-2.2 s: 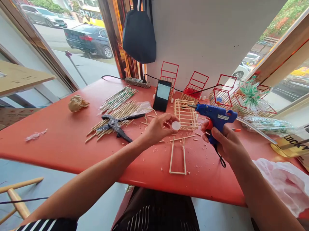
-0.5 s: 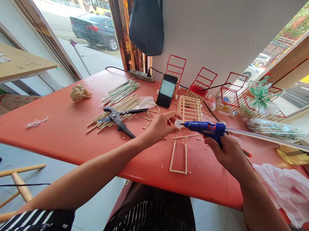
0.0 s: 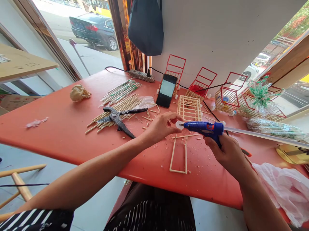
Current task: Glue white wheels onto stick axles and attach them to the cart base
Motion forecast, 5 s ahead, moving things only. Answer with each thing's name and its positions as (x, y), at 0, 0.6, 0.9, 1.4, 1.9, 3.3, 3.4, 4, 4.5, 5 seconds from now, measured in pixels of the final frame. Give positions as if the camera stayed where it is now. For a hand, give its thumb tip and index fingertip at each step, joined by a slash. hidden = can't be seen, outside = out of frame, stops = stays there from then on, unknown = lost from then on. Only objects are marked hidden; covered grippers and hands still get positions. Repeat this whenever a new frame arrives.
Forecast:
right hand: (205, 136)/(212, 146) (204, 136)/(217, 147) stops

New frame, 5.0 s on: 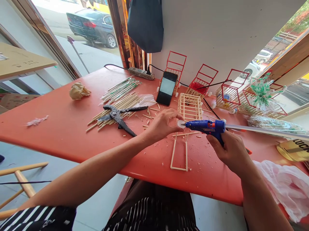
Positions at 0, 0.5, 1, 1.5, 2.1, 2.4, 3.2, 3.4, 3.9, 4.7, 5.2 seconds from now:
blue hot glue gun: (211, 127) (211, 127) (212, 127) (211, 129) (213, 126) (214, 125) (214, 124) (216, 122) (214, 121) (218, 118) (234, 116)
white plastic cap wheel: (182, 124) (182, 125) (182, 124) (182, 125) (182, 124) (182, 124) (182, 123) (182, 122) (182, 120) (179, 119) (179, 116)
left hand: (183, 129)/(184, 122) (183, 130)/(184, 123) (183, 129)/(184, 122) (183, 130)/(184, 122) (183, 130)/(184, 122) (184, 130)/(184, 122) (185, 129)/(183, 120) (185, 128)/(183, 120) (185, 126)/(183, 117) (183, 124)/(179, 116) (183, 120)/(178, 113)
right hand: (208, 135)/(218, 144) (207, 134)/(220, 144) (209, 134)/(221, 145) (207, 135)/(219, 145) (210, 133)/(215, 143) (210, 131)/(211, 141) (210, 130)/(210, 140) (211, 128)/(209, 138) (212, 124)/(207, 138) (216, 123)/(207, 133) (227, 116)/(215, 126)

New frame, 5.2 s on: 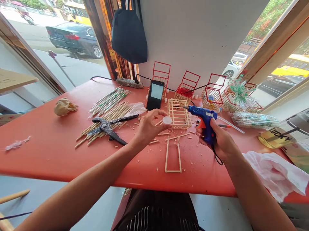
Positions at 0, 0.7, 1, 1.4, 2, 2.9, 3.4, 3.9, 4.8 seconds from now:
blue hot glue gun: (206, 117) (233, 128) (231, 132) stops
white plastic cap wheel: (167, 121) (168, 121) (168, 122) (175, 128) (172, 125) (176, 130) (177, 132) stops
wooden axle stick: (178, 137) (178, 137) (178, 137) (178, 137) (178, 137) (201, 111) (196, 117) (194, 119) (190, 118)
left hand: (171, 123)/(167, 117) (172, 124)/(167, 118) (175, 126)/(169, 119) (182, 136)/(176, 124) (179, 131)/(173, 121) (181, 136)/(176, 127) (180, 139)/(177, 130) stops
right hand: (208, 116)/(200, 126) (229, 125)/(229, 125) (231, 131)/(229, 129) (231, 141)/(231, 141) (185, 137)/(178, 136) (192, 119)/(194, 122) (185, 125)/(187, 128) (183, 127)/(186, 129) (181, 128)/(183, 130)

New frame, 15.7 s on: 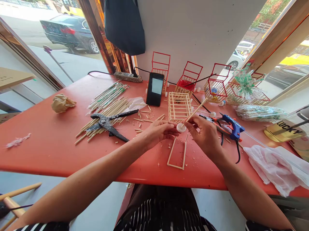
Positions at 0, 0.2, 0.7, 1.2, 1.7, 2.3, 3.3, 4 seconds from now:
left hand: (178, 125)/(179, 127) (182, 124)/(181, 129) (182, 127)/(181, 130) (182, 126)/(180, 130) (182, 127)/(180, 132) (183, 125)/(181, 131) (181, 124)/(180, 129) (184, 132)/(184, 123)

